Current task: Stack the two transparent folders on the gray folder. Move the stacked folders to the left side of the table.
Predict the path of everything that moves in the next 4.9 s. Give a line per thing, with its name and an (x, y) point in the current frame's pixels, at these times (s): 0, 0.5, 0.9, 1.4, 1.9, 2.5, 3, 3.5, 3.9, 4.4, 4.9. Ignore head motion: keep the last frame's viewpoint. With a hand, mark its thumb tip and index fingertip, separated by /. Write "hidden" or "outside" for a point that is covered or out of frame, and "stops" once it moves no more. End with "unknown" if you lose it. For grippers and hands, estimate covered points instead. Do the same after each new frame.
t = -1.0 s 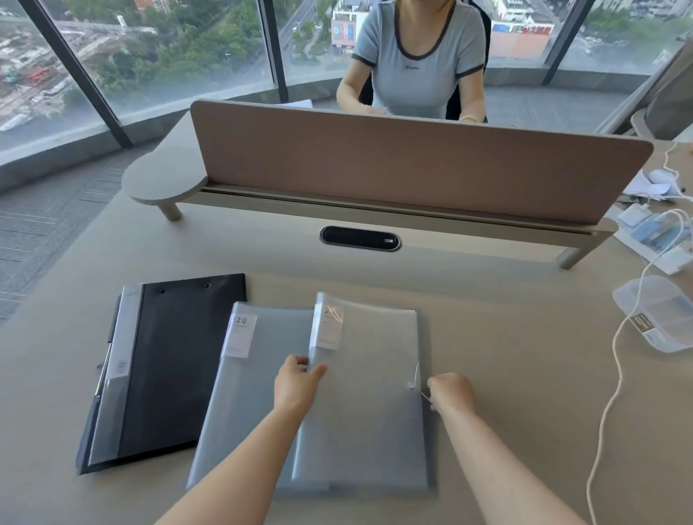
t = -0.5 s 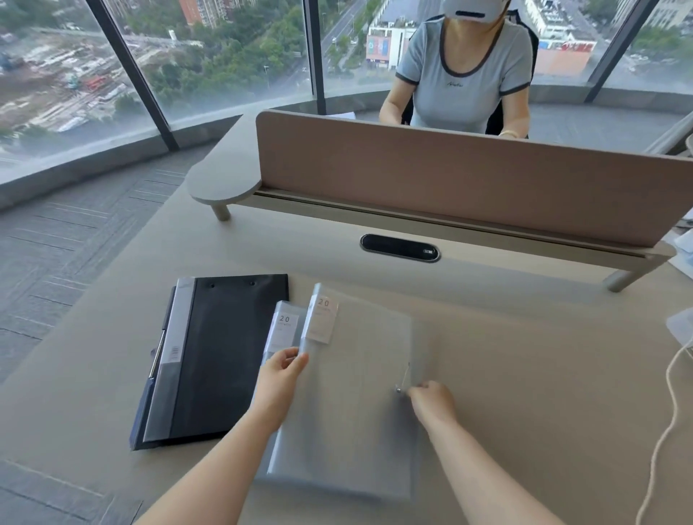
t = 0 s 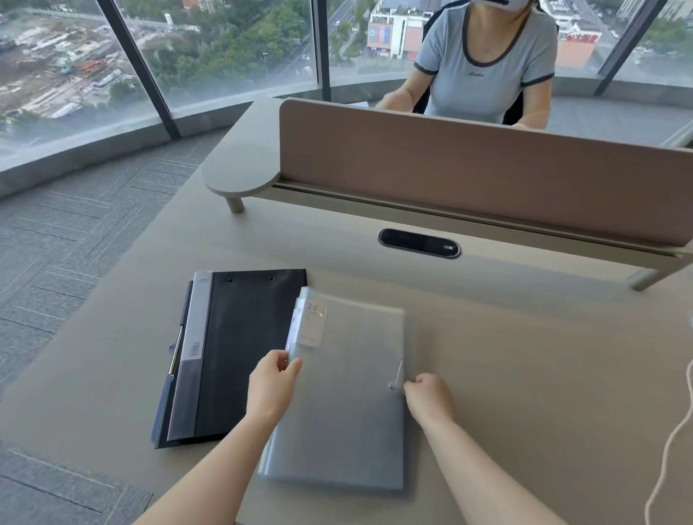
translucent folder with elastic clasp: (341, 390) (338, 390) (339, 385) (332, 362) (257, 343) (243, 346) (236, 348) (249, 351) (258, 350) (263, 352) (275, 350)
dark gray folder: (233, 355) (233, 355) (233, 355) (233, 355) (233, 355) (233, 355) (233, 355) (233, 355) (253, 356) (259, 358) (272, 357)
left hand: (299, 359)/(296, 361) (295, 363)/(291, 368) (301, 359)/(295, 361) (291, 336)/(283, 335) (212, 322)/(203, 321) (197, 330)/(197, 341) (194, 324)/(182, 341) (209, 332)/(206, 348) (223, 338)/(220, 343) (230, 336)/(224, 338) (239, 341)/(239, 336)
right hand: (415, 391)/(418, 395) (415, 396)/(412, 397) (410, 395)/(416, 387) (395, 354)/(397, 356) (321, 325)/(319, 328) (308, 333)/(300, 332) (303, 337)/(300, 337) (304, 336)/(308, 333) (314, 341)/(315, 338) (321, 341)/(312, 335) (330, 332)/(325, 331)

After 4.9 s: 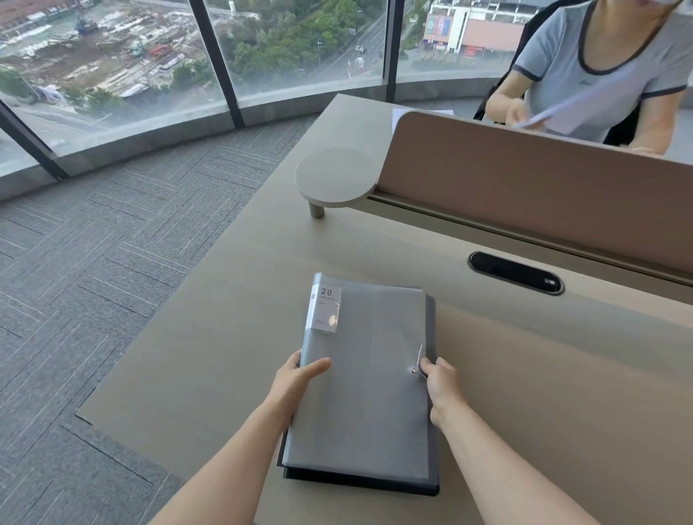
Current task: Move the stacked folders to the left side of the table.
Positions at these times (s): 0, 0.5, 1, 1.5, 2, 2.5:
translucent folder with elastic clasp: (364, 378) (356, 358) (290, 310) (262, 289) stops
dark gray folder: (364, 388) (356, 369) (287, 318) (258, 293) stops
left hand: (333, 366)/(327, 357) (320, 343)/(319, 327) (253, 288)/(256, 286) (230, 266)/(235, 266) stops
right hand: (420, 364)/(416, 363) (422, 343)/(411, 340) (352, 300)/(347, 307) (315, 282)/(313, 292) (310, 283)/(313, 291) (307, 286)/(317, 291)

